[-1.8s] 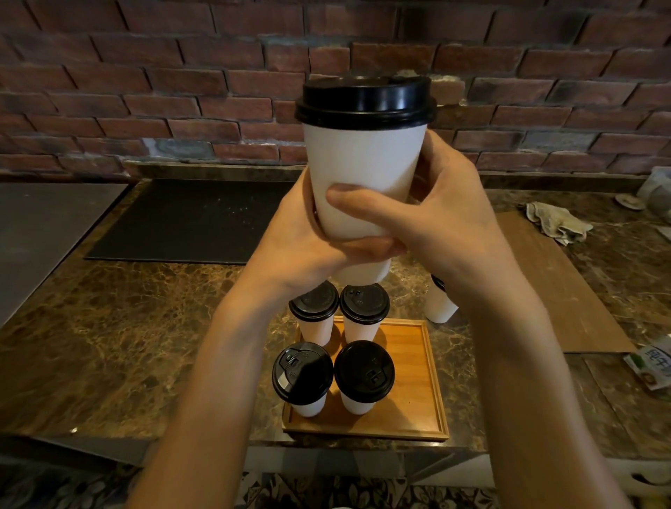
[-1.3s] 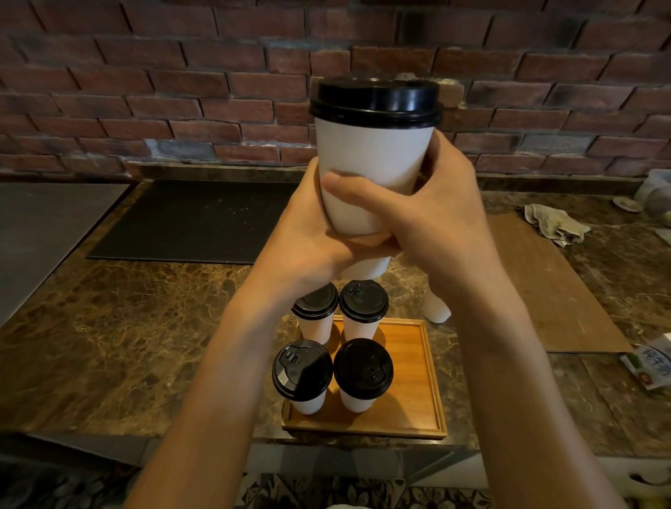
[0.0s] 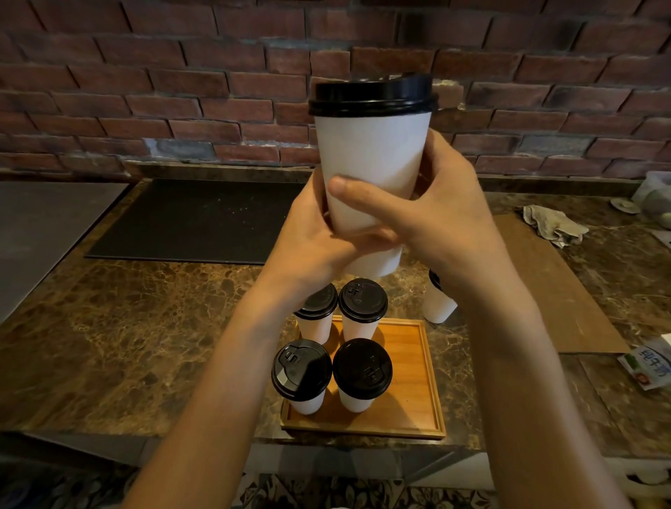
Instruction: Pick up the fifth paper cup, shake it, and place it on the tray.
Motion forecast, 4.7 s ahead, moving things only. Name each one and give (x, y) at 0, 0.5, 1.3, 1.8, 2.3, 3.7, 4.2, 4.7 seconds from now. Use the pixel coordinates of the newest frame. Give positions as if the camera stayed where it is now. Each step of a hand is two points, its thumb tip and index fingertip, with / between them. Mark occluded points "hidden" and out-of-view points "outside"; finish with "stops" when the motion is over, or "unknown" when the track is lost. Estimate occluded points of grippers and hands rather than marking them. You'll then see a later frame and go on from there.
white paper cup with black lid: (372, 171) (373, 167) (380, 173) (371, 161) (377, 163) (383, 173) (386, 170) (391, 168)
left hand: (395, 240)/(365, 171) (388, 235)/(364, 165) (396, 252)/(388, 179) (404, 235)/(374, 164) (399, 217)/(364, 153) (412, 240)/(376, 158) (413, 219)/(373, 150) (407, 245)/(372, 152)
right hand: (334, 184)/(383, 128) (327, 177)/(389, 120) (366, 200)/(374, 136) (351, 176)/(379, 117) (332, 168)/(399, 115) (355, 185)/(386, 131) (347, 170)/(402, 119) (359, 173)/(406, 124)

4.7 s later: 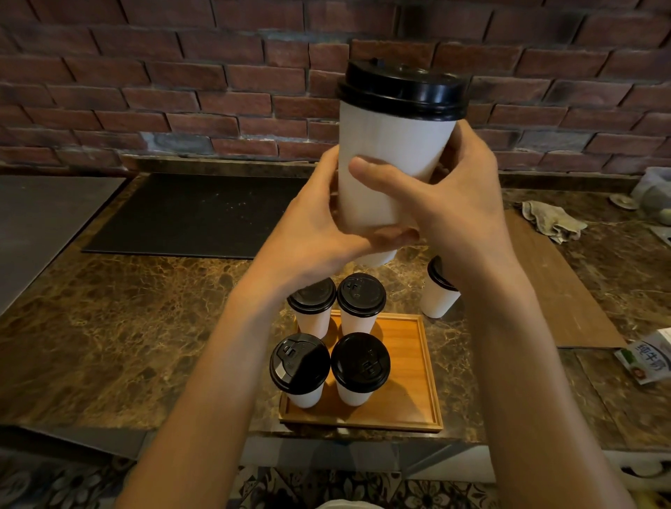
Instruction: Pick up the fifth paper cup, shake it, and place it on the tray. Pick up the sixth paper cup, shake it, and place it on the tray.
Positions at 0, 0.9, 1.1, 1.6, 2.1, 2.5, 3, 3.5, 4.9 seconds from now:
white paper cup with black lid: (390, 160) (457, 235) (456, 259) (428, 327) (421, 360) (419, 358) (409, 315) (405, 297) (403, 303)
white paper cup with black lid: (440, 288) (440, 288) (440, 288) (440, 288) (440, 288) (440, 288) (440, 288) (440, 288) (409, 205)
left hand: (406, 237)/(371, 144) (262, 331)/(254, 307) (263, 364)/(258, 340) (267, 377)/(258, 352) (267, 377)/(259, 352) (267, 375)/(258, 351) (268, 380)/(257, 354) (271, 379)/(259, 352) (274, 378)/(260, 348)
right hand: (357, 164)/(406, 116) (426, 259)/(483, 207) (427, 284)/(487, 240) (403, 348)/(453, 310) (396, 388)/(447, 349) (396, 393)/(433, 358) (392, 349)/(424, 314) (392, 333)/(422, 301) (443, 261)/(485, 241)

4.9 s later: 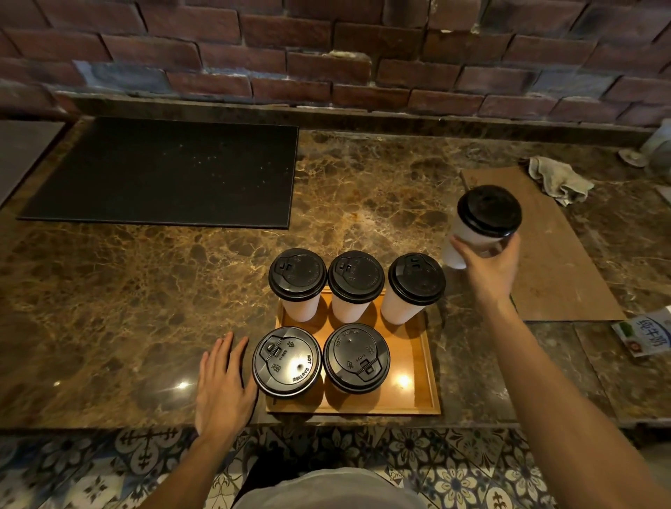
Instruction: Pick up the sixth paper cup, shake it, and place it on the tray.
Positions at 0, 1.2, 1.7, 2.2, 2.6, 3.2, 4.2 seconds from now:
white paper cup with black lid: (481, 225) (340, 304) (351, 273) (356, 256) (387, 259) (372, 269) (342, 256)
left hand: (259, 367)/(242, 334) (215, 324)/(215, 306) (383, 374)/(330, 204) (410, 329)/(319, 184) (436, 315)/(343, 180) (407, 323)/(356, 184) (398, 315)/(331, 148)
right hand: (451, 237)/(501, 213) (308, 371)/(357, 217) (313, 346)/(363, 199) unknown

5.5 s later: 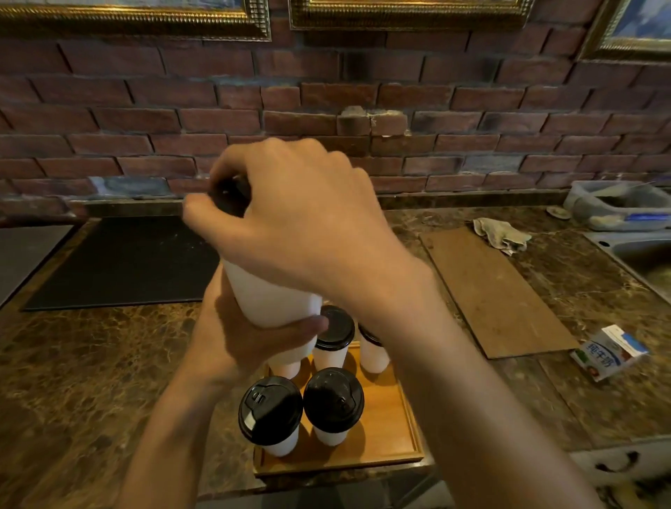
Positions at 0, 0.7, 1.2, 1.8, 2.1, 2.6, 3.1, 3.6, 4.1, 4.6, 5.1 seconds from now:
white paper cup with black lid: (275, 273) (285, 257) (297, 265) (293, 268) (284, 256) (288, 255) (292, 240) (305, 230) (297, 232) (310, 247) (309, 242)
left hand: (327, 333)/(289, 248) (330, 318)/(300, 238) (333, 336)/(307, 246) (338, 323)/(303, 238) (337, 315)/(288, 229) (338, 315)/(292, 230) (335, 324)/(300, 249) (343, 319)/(303, 243) (344, 317)/(301, 245) (344, 310)/(306, 243) (343, 326)/(308, 246)
right hand: (183, 193)/(219, 202) (219, 183)/(202, 181) (243, 195)/(217, 189) (232, 194)/(213, 193) (206, 172)/(203, 175) (213, 156)/(207, 173) (211, 140)/(207, 156) (294, 108)/(297, 63) (328, 239)/(334, 187) (259, 252)/(320, 192) (266, 245)/(314, 188)

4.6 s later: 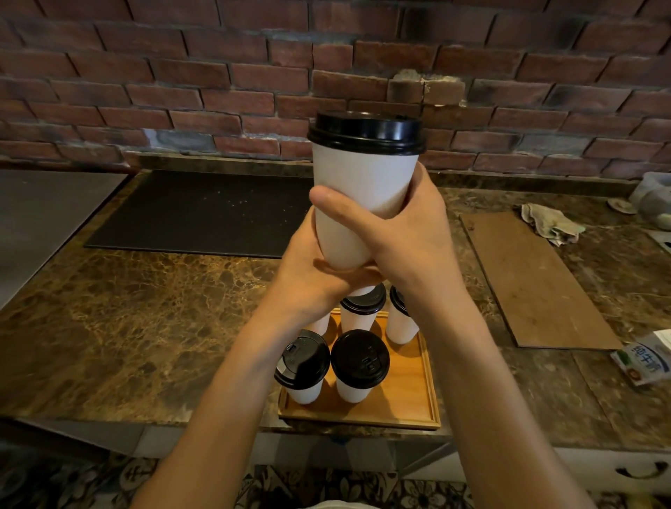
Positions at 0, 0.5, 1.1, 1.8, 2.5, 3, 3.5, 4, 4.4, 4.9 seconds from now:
white paper cup with black lid: (362, 199) (363, 192) (372, 201) (366, 189) (372, 205) (360, 184) (364, 176) (366, 199) (368, 185) (362, 183)
left hand: (387, 268)/(356, 197) (388, 279)/(359, 199) (389, 284)/(374, 208) (402, 263)/(354, 184) (388, 291)/(378, 213) (384, 253)/(353, 182) (375, 259)/(355, 188) (375, 281)/(376, 213) (390, 262)/(361, 183) (377, 261)/(361, 194)
right hand: (315, 195)/(378, 144) (325, 187)/(373, 137) (350, 203)/(358, 156) (327, 194)/(378, 138) (368, 223)/(364, 165) (317, 206)/(370, 147) (325, 195)/(369, 142) (354, 220)/(353, 178) (333, 206)/(375, 150) (324, 199)/(373, 132)

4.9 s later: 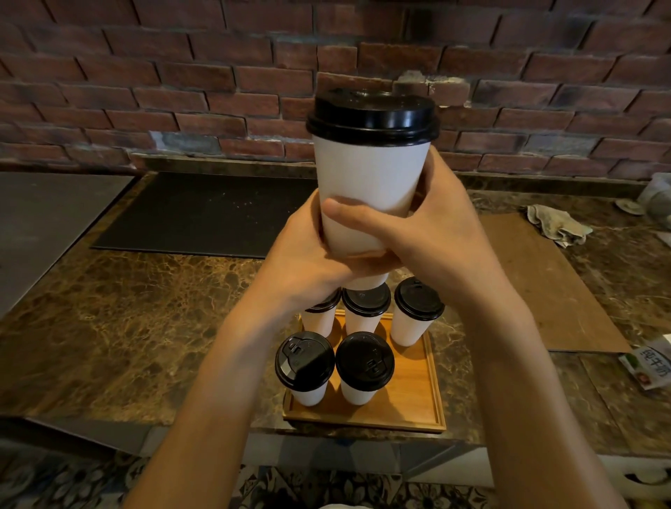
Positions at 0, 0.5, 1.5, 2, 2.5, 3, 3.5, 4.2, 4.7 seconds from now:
white paper cup with black lid: (368, 186) (366, 200) (371, 189) (365, 212) (364, 193) (361, 194) (358, 210) (367, 183) (374, 175)
left hand: (382, 263)/(366, 197) (377, 279)/(371, 202) (388, 265)/(362, 188) (378, 286)/(370, 205) (387, 263)/(353, 178) (377, 262)/(349, 179) (373, 277)/(366, 203) (394, 242)/(353, 166) (379, 246)/(363, 171)
right hand: (330, 202)/(379, 135) (339, 227)/(357, 157) (340, 201)/(376, 142) (351, 226)/(356, 164) (326, 204)/(372, 145) (323, 203)/(373, 143) (346, 224)/(357, 165) (324, 195)/(388, 136) (343, 187)/(384, 129)

